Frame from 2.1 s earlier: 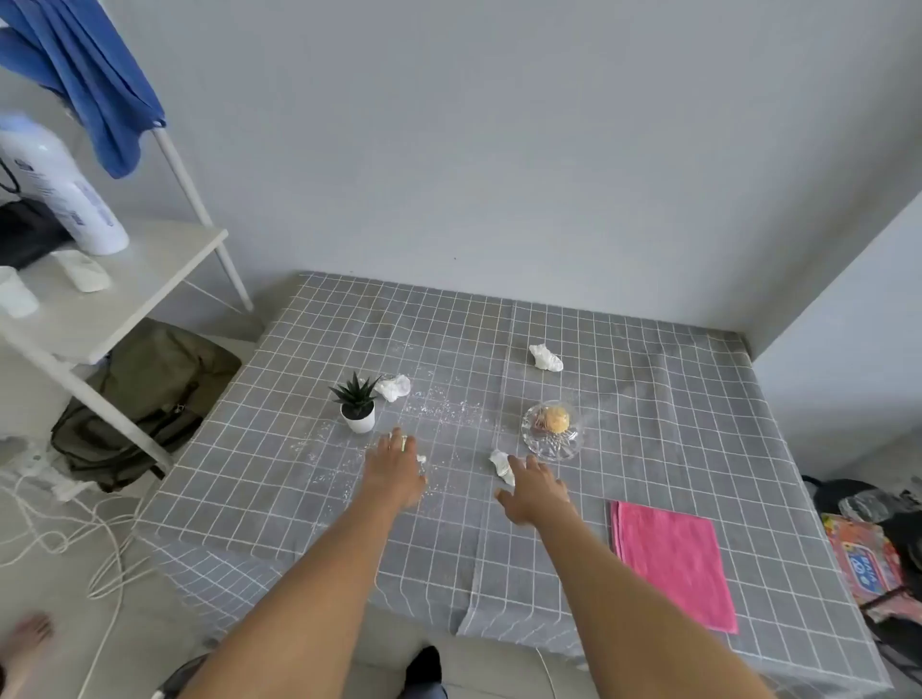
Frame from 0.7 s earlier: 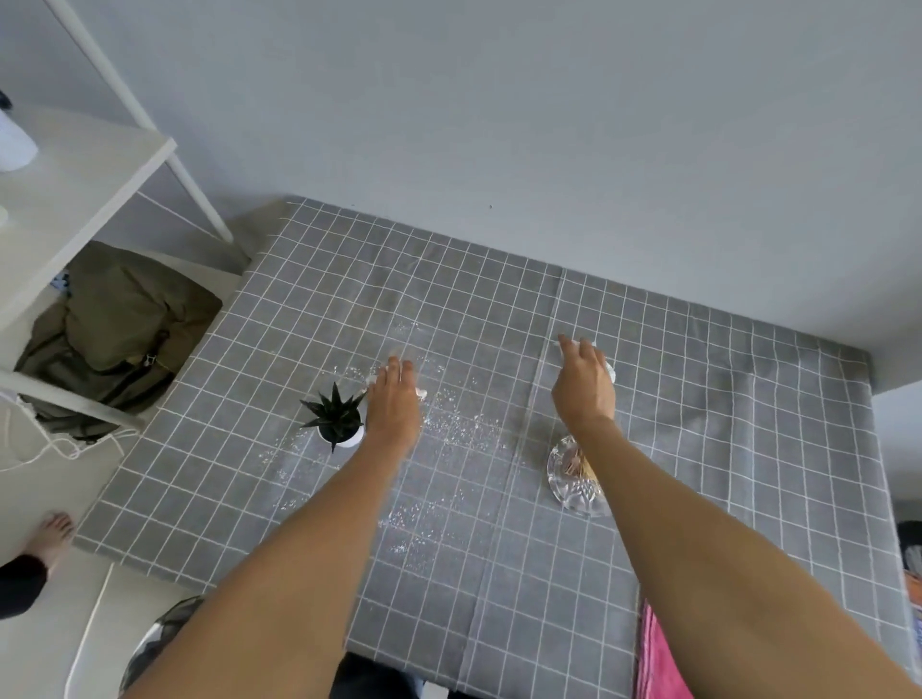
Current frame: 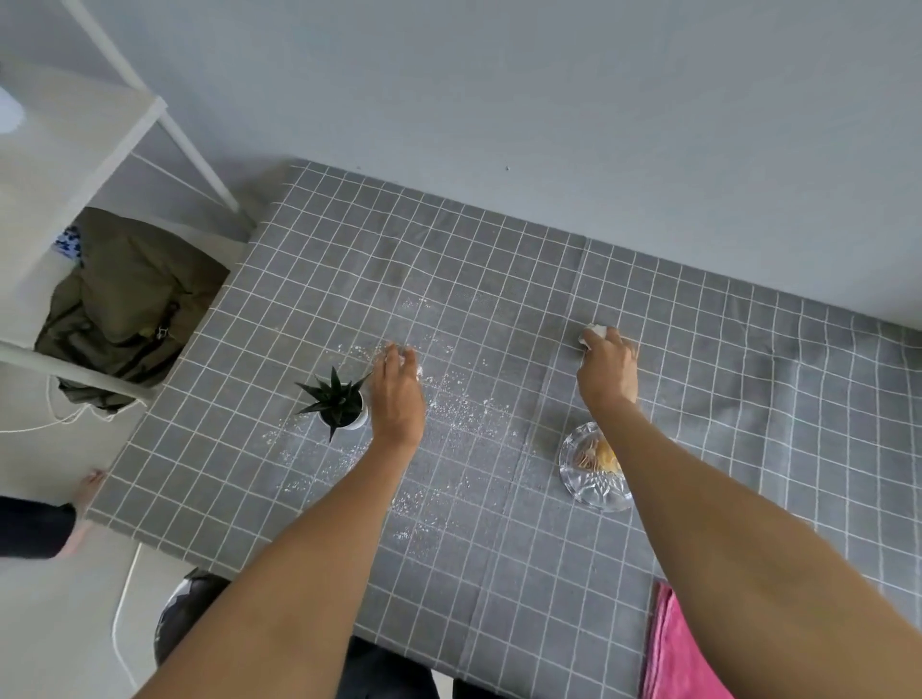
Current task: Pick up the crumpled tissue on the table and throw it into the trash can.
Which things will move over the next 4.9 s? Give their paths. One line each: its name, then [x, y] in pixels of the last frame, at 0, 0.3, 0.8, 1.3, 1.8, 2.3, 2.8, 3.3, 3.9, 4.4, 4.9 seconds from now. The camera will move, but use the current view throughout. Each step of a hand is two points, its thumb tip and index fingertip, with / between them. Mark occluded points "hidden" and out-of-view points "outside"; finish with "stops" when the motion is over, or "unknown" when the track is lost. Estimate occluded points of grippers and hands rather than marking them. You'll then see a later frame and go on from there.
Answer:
crumpled white tissue: [418, 370] [430, 372] [434, 423] [326, 528] [155, 652] [127, 696] [206, 667] [234, 634] [252, 621] stops
crumpled white tissue: [594, 333] [579, 335] [522, 408] [430, 465] [255, 537] [189, 597] [244, 584] [255, 598] [257, 588] stops
left hand: [405, 383]/[408, 350] [410, 387]/[413, 345] [398, 458]/[406, 415] [278, 620]/[261, 568] outside outside outside [142, 686]/[129, 670] [151, 680]/[118, 670] outside outside
right hand: [601, 361]/[587, 336] [591, 374]/[571, 332] [523, 478]/[502, 422] [436, 580]/[395, 529] [210, 690]/[151, 655] outside [158, 672]/[137, 650] [187, 664]/[164, 621] [196, 653]/[171, 611] outside/[62, 662] outside

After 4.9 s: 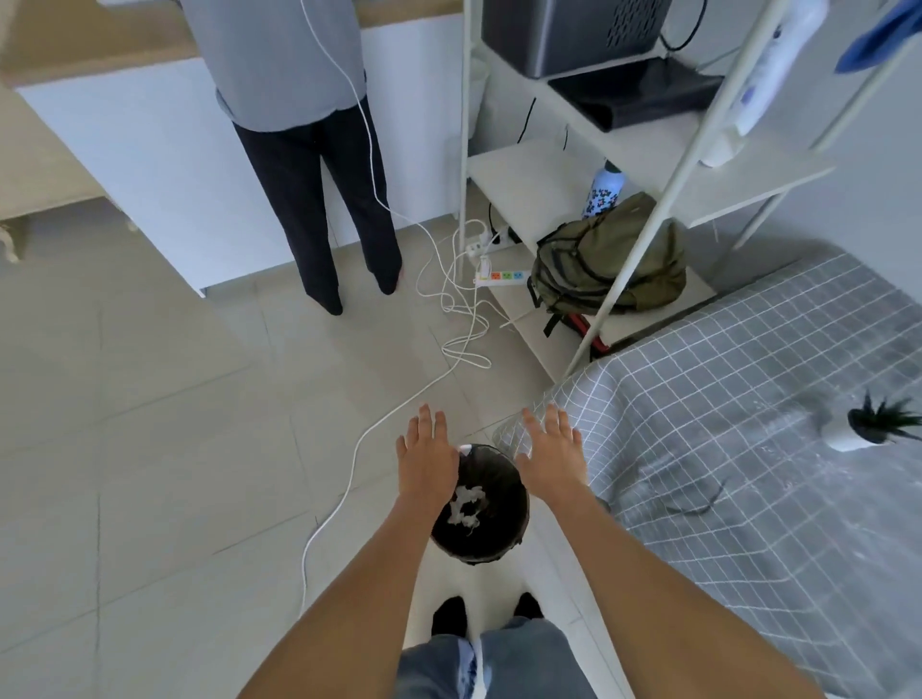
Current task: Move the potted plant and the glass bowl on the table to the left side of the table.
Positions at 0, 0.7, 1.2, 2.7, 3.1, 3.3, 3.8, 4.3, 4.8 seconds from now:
small plant in white pot: [864, 427] [864, 427] [864, 427] [869, 425] [867, 426] [872, 429] [912, 448] [898, 405] [790, 348]
glass bowl with food: outside outside outside outside outside outside outside outside [920, 378]
left hand: [453, 442]/[437, 406] [610, 404]/[603, 357] [880, 526]/[878, 463] [871, 465]/[840, 409] [879, 457]/[842, 409] [875, 454]/[847, 416] [907, 474]/[889, 426] [897, 427]/[868, 378] [795, 368]/[765, 330]
right hand: [521, 445]/[529, 399] [697, 448]/[724, 402] outside outside outside outside outside outside [870, 388]/outside

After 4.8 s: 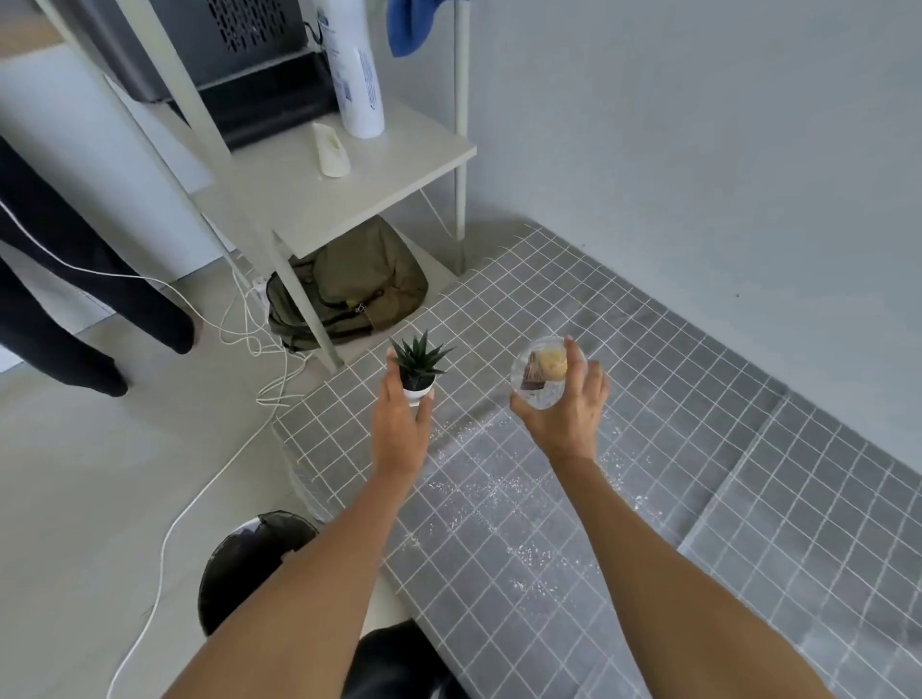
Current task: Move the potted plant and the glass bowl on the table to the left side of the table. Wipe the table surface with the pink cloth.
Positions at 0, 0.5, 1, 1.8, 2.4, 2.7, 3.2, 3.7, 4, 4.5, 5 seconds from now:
small plant in white pot: [416, 372] [436, 337] [459, 331] stops
glass bowl with food: [543, 370] [503, 317] [506, 314] stops
left hand: [432, 390]/[396, 355] [447, 353]/[423, 335] [471, 347]/[448, 328] [465, 361]/[426, 319] [502, 436]/[481, 396] [552, 482]/[540, 432] [603, 658]/[608, 583] outside outside outside outside
right hand: [506, 392]/[564, 340] [480, 338]/[518, 293] [481, 335]/[521, 290] [493, 340]/[529, 276] [568, 438]/[596, 402] [630, 513]/[667, 479] outside outside outside outside outside

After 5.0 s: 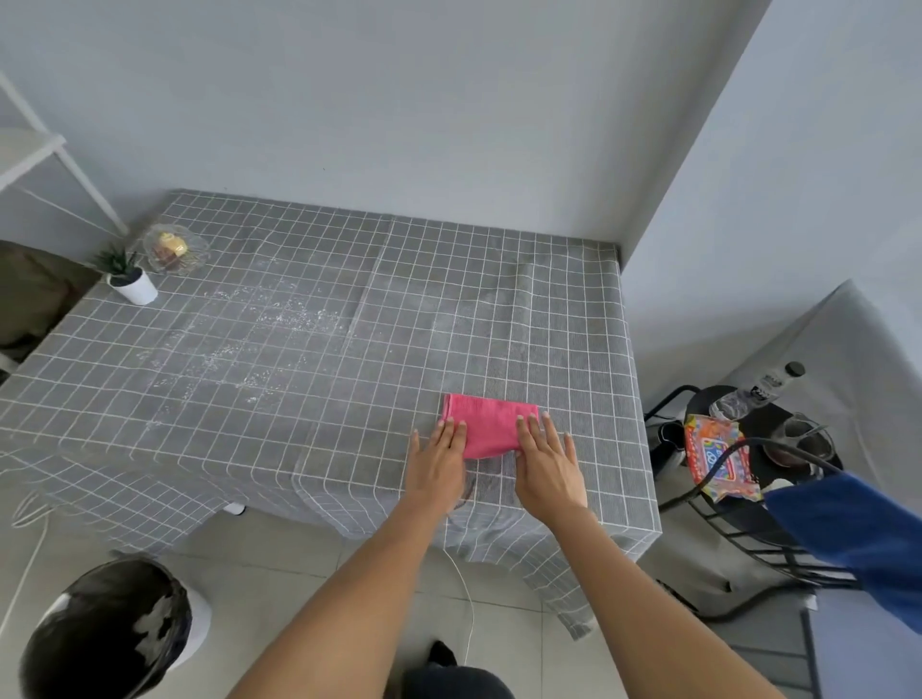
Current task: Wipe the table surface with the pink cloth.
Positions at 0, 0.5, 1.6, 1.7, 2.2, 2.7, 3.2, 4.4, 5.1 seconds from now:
folded pink cloth: [490, 425] [383, 391] [182, 332] [177, 347] [145, 357] [172, 364] [192, 372] [165, 365] [156, 370]
left hand: [459, 455]/[460, 411] [352, 388]/[342, 341] [151, 355]/[165, 315] [148, 376]/[161, 338] [117, 379]/[124, 345] [110, 357]/[106, 331] [105, 359]/[109, 333] [70, 357]/[81, 329] [72, 358]/[79, 329]
right hand: [524, 450]/[525, 410] [422, 379]/[417, 332] [227, 365]/[226, 327] [218, 391]/[218, 351] [149, 374]/[204, 345] [134, 366]/[194, 334] [178, 371]/[210, 340] [156, 358]/[182, 328] [148, 363]/[173, 333]

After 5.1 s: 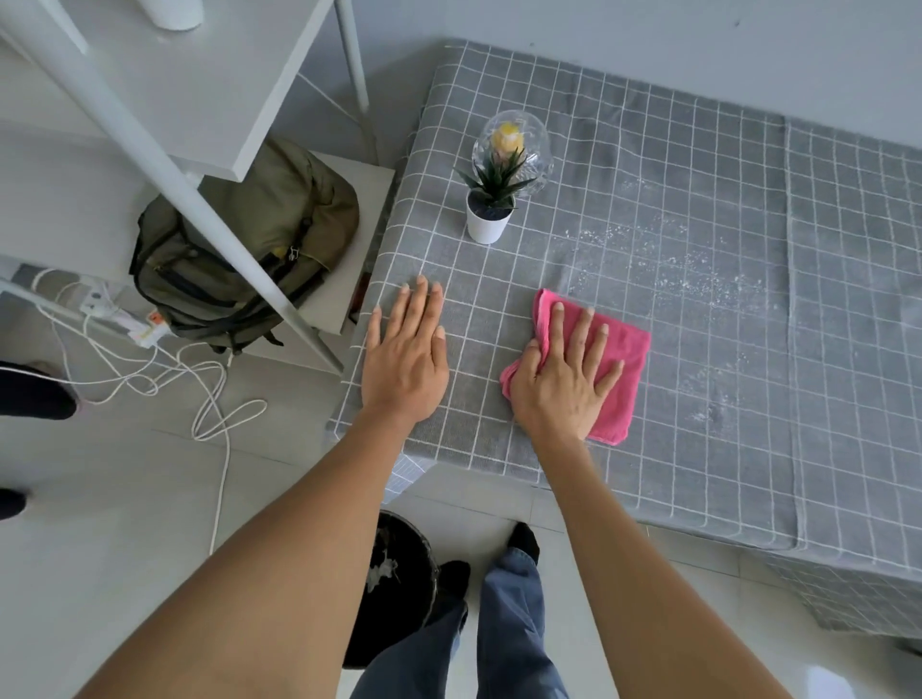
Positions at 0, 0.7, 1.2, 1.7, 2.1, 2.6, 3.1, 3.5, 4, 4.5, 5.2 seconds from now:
folded pink cloth: [582, 368] [549, 372] [666, 413] [576, 433] [667, 445] [585, 429] [704, 442] [682, 411] [695, 388] [749, 385] [731, 374]
left hand: [432, 329]/[429, 282] [432, 329]/[429, 282] [451, 343]/[441, 298] [476, 390]/[473, 341] [469, 388]/[468, 340] [471, 388]/[470, 341] [482, 375]/[473, 328] [567, 343]/[562, 296] stops
right hand: [537, 345]/[564, 302] [504, 354]/[523, 306] [603, 392]/[648, 351] [536, 419]/[552, 365] [632, 431]/[659, 383] [547, 431]/[549, 377] [657, 411]/[691, 374] [645, 401]/[647, 351] [658, 363]/[683, 322] [711, 361]/[738, 321] [694, 349]/[723, 314]

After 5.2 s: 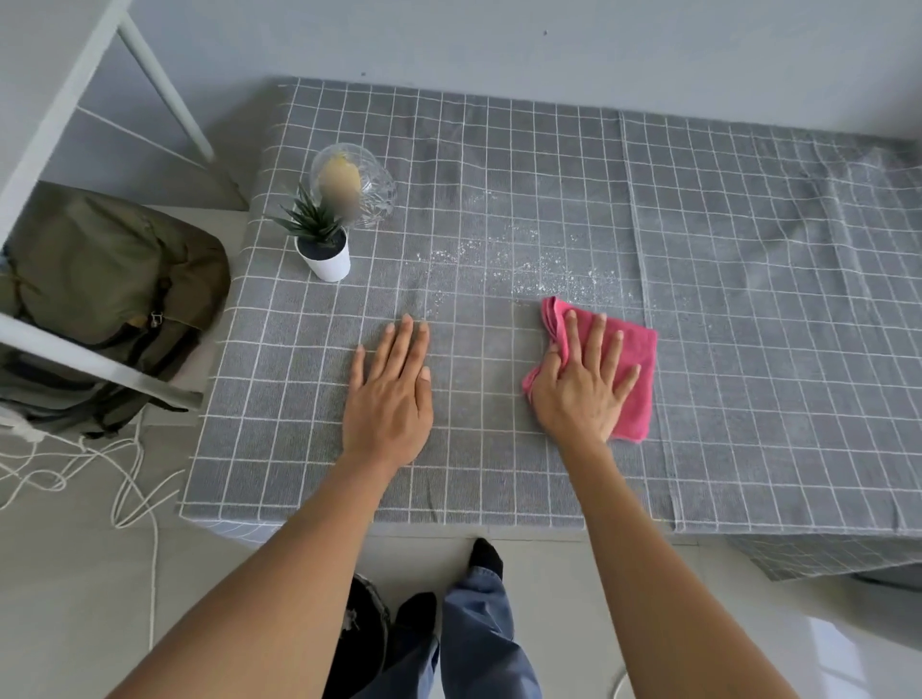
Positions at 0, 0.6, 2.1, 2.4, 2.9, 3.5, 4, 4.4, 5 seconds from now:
folded pink cloth: [595, 369] [628, 389] [549, 446] [695, 463] [563, 398] [434, 347] [410, 347] [519, 326] [480, 321]
left hand: [422, 368]/[418, 322] [421, 367]/[419, 322] [432, 401]/[426, 352] [433, 399]/[426, 352] [340, 350]/[327, 305] [303, 330]/[295, 286] stops
right hand: [556, 350]/[578, 311] [594, 375]/[603, 330] [516, 454]/[513, 399] [658, 448]/[666, 398] [521, 375]/[547, 332] [393, 340]/[400, 292] [372, 347]/[370, 299] [475, 310]/[493, 271] [442, 311]/[452, 270]

